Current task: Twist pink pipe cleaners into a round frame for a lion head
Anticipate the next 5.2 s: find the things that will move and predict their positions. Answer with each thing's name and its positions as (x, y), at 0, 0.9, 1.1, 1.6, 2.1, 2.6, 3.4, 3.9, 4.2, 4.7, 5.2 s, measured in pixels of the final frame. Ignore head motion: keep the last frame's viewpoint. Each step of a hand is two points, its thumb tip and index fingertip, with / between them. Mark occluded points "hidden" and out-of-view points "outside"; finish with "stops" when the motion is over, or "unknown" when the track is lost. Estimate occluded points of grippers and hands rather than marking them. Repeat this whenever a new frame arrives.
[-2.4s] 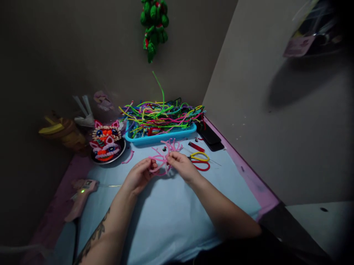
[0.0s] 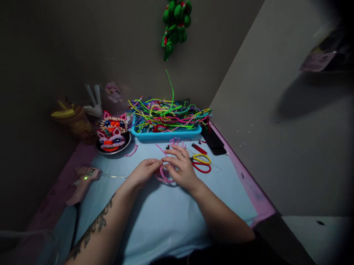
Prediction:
left hand: (165, 162)/(161, 170) (166, 161)/(160, 170) (167, 160)/(162, 169) (164, 163)/(162, 169) (165, 163)/(162, 169) (165, 162)/(164, 167) (168, 166)/(163, 162) (167, 163)/(160, 162) (167, 164)/(159, 162) (163, 160)/(160, 165) (164, 161)/(161, 165)
right hand: (168, 163)/(162, 161) (167, 160)/(163, 159) (166, 161)/(163, 160) (168, 162)/(164, 164) (166, 166)/(163, 166) (166, 163)/(165, 167) (166, 163)/(167, 167) (166, 162)/(162, 162) (166, 162)/(163, 164) (164, 165)/(164, 165) (164, 164)/(166, 169)

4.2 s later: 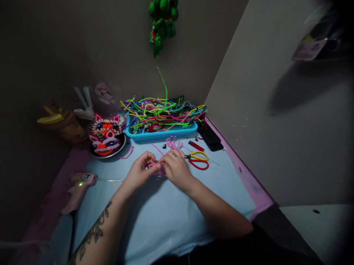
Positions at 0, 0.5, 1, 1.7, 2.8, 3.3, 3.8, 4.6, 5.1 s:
round pink pipe cleaner frame: (160, 170) (161, 177) (163, 178) (166, 178) (159, 155) (160, 158) (158, 160) (156, 164) (156, 161)
left hand: (163, 165)/(155, 163) (159, 161)/(157, 165) (160, 162)/(158, 166) (162, 163)/(160, 166) (151, 153)/(154, 153) (154, 158)/(154, 161) (152, 156)/(154, 157) (152, 158)/(152, 154) (151, 157)/(154, 152)
right hand: (162, 162)/(159, 164) (161, 165)/(161, 165) (160, 164)/(162, 169) (161, 165)/(163, 167) (166, 153)/(167, 152) (171, 148)/(169, 148) (162, 160)/(166, 165) (160, 165)/(162, 168) (162, 162)/(164, 166)

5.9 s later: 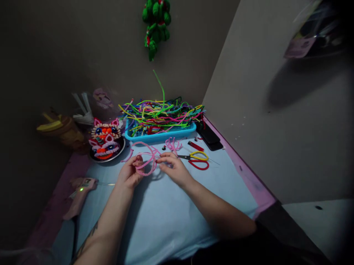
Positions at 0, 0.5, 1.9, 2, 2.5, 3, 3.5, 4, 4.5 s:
round pink pipe cleaner frame: (146, 159) (160, 162) (161, 171) (161, 169) (161, 173) (161, 178) (161, 176) (159, 166) (159, 161)
left hand: (139, 157)/(138, 155) (157, 164)/(155, 161) (159, 171)/(157, 162) (160, 171)/(158, 164) (159, 168)/(158, 172) (159, 166)/(157, 170) (161, 169)/(155, 163) (157, 173)/(160, 170) (157, 173)/(159, 172)
right hand: (160, 164)/(158, 163) (162, 166)/(162, 167) (162, 167)/(156, 167) (163, 166)/(157, 167) (162, 167)/(161, 170) (160, 168)/(159, 169) (162, 167)/(157, 166) (162, 167)/(161, 169) (162, 167)/(161, 170)

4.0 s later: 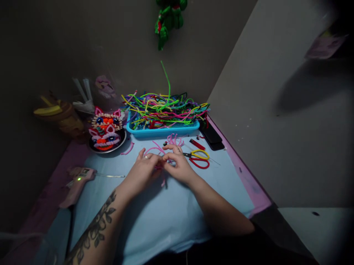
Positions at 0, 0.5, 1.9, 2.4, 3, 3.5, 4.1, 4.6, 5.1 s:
round pink pipe cleaner frame: (160, 162) (160, 157) (160, 168) (161, 168) (147, 151) (155, 154) (162, 153) (163, 153) (167, 152)
left hand: (157, 169)/(161, 166) (158, 168)/(160, 168) (161, 167)/(152, 161) (161, 169)/(157, 166) (144, 149)/(142, 150) (147, 151)/(149, 151) (155, 156)/(154, 154) (155, 153)/(154, 154) (158, 154)/(160, 151)
right hand: (163, 163)/(162, 165) (163, 163)/(162, 166) (163, 164)/(159, 165) (163, 165)/(162, 170) (169, 151)/(169, 146) (165, 156)/(164, 153) (167, 153)/(166, 158) (173, 148)/(172, 153) (176, 146)/(175, 152)

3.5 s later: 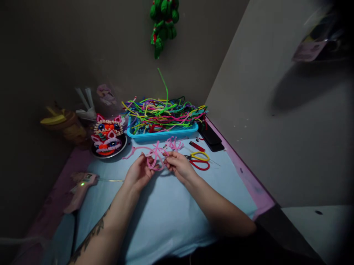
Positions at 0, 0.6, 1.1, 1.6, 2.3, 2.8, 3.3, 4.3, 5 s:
round pink pipe cleaner frame: (155, 158) (162, 156) (163, 156) (166, 155) (158, 158) (156, 164) (153, 165) (156, 166) (156, 167)
left hand: (147, 155)/(149, 155) (155, 159)/(154, 158) (155, 157)/(154, 157) (158, 157)/(160, 154) (147, 151)/(146, 158) (149, 156)/(142, 161) (147, 155)/(141, 160) (150, 156)/(151, 158) (151, 157)/(152, 159)
right hand: (165, 159)/(164, 155) (166, 156)/(166, 161) (172, 150)/(172, 156) (175, 148)/(175, 155) (162, 160)/(166, 165) (169, 156)/(161, 150) (165, 158)/(160, 155) (164, 161)/(164, 158) (163, 162)/(161, 160)

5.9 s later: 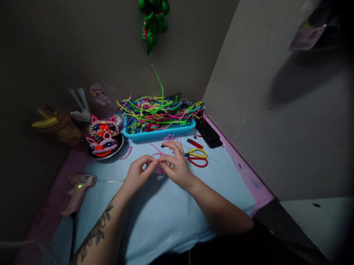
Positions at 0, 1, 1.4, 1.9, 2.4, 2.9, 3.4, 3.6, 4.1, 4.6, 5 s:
round pink pipe cleaner frame: (158, 164) (160, 172) (161, 169) (161, 164) (159, 162) (156, 161) (157, 161) (156, 160) (155, 156) (156, 159) (156, 161)

